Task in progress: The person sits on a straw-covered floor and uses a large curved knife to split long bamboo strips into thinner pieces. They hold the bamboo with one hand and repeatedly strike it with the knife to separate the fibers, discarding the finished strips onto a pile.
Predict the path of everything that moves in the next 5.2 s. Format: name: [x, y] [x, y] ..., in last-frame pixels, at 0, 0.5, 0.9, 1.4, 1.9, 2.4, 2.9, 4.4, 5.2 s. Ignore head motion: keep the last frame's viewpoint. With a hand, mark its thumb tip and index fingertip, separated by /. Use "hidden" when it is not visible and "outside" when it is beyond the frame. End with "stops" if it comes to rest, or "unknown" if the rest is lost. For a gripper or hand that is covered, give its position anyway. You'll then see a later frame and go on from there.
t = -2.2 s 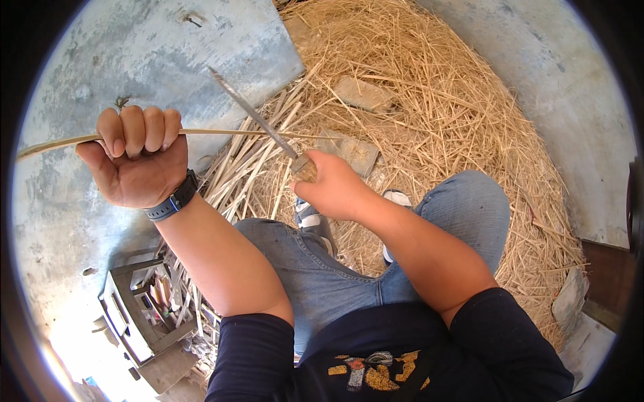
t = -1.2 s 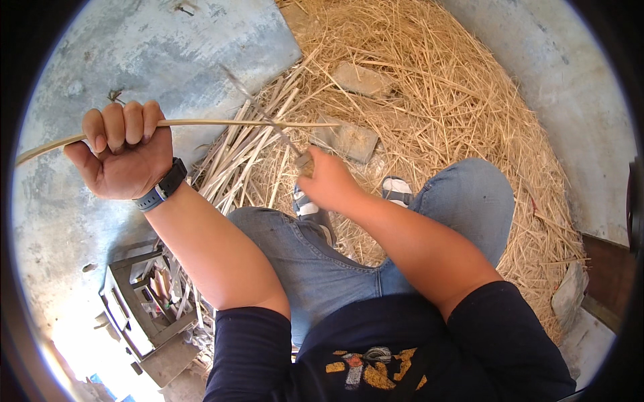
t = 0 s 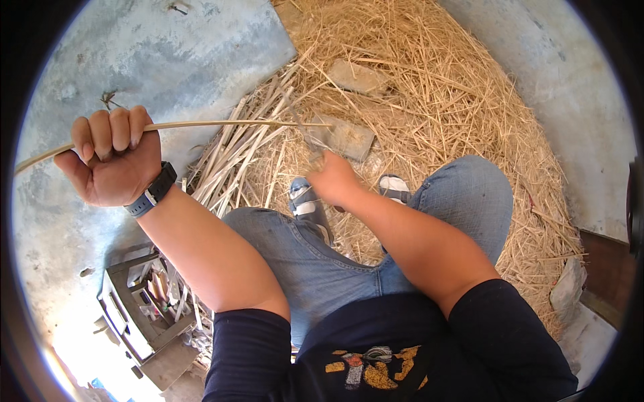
large curved knife with wooden handle: [302, 129] [306, 130] [286, 115] [299, 74] [260, 74] [286, 60] [314, 49] [246, 99] [330, 44]
long thin bamboo strip: [169, 125] [170, 125] [138, 147] [141, 146] [144, 136] [149, 152] [144, 144] [132, 151] [164, 117]
left hand: [55, 164]/[86, 162] [58, 157]/[88, 159] [33, 224]/[53, 223] [41, 287]/[56, 287] [47, 303]/[65, 299] [56, 342]/[76, 340] [52, 328]/[72, 332] [42, 305]/[61, 301] [41, 169]/[87, 120]
right hand: [310, 174]/[318, 160] [314, 174]/[319, 163] [306, 169]/[313, 154] [317, 137]/[323, 122] [308, 139]/[312, 119] [316, 124]/[320, 111] [324, 114]/[331, 100] [292, 153]/[296, 139] [324, 107]/[329, 97]

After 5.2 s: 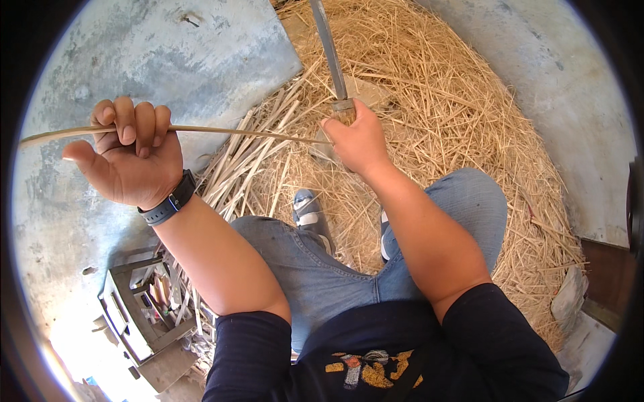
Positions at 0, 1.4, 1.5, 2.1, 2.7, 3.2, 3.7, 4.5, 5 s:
large curved knife with wooden handle: [333, 62] [249, 141] [282, 136] [306, 139] [273, 138] [282, 136] [278, 135] [268, 139] [270, 139]
long thin bamboo strip: [181, 128] [179, 149] [187, 138] [183, 143] [181, 141] [178, 140] [180, 141] [186, 140] [180, 142]
left hand: [62, 164]/[109, 124] [64, 197]/[109, 166] [69, 178]/[115, 159] [74, 162]/[109, 164] [76, 128]/[110, 143] [74, 126]/[109, 138] [80, 131]/[107, 143] [77, 110]/[105, 133] [76, 133]/[102, 147]
right hand: [327, 123]/[332, 113] [297, 194]/[303, 167] [301, 189]/[307, 167] [320, 183]/[323, 170] [299, 190]/[301, 175] [300, 187]/[304, 172] [294, 189]/[302, 175] [288, 189]/[295, 175] [287, 195]/[295, 185]

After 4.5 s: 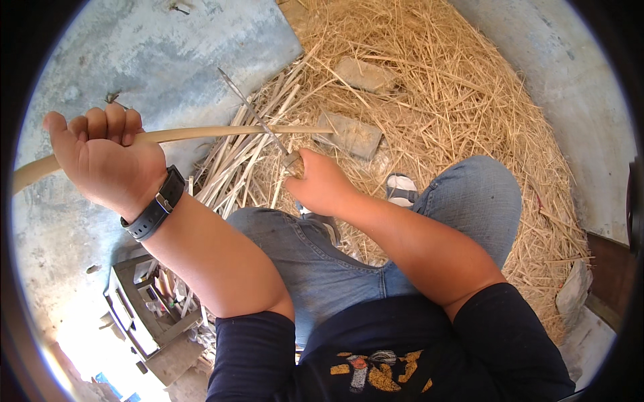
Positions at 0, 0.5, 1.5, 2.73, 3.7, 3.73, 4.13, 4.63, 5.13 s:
large curved knife with wooden handle: [265, 127] [268, 126] [280, 96] [277, 122] [348, 2] outside outside outside [273, 26]
long thin bamboo strip: [171, 135] [166, 137] [197, 112] [179, 131] [198, 82] [204, 75] [281, 7] [421, 15] [303, 29]
left hand: [56, 119]/[85, 138] [59, 141]/[85, 152] [91, 122]/[110, 132] [76, 121]/[96, 138] [60, 181]/[75, 189] [60, 182]/[75, 189] [66, 134]/[78, 122] [273, 64]/[243, 19] [239, 107]/[219, 124]
right hand: [288, 179]/[296, 163] [287, 185]/[296, 174] [297, 160]/[302, 147] [300, 177]/[304, 161] [307, 65]/[307, 51] [305, 56]/[305, 43] outside [363, 42]/[361, 19] [355, 79]/[350, 54]

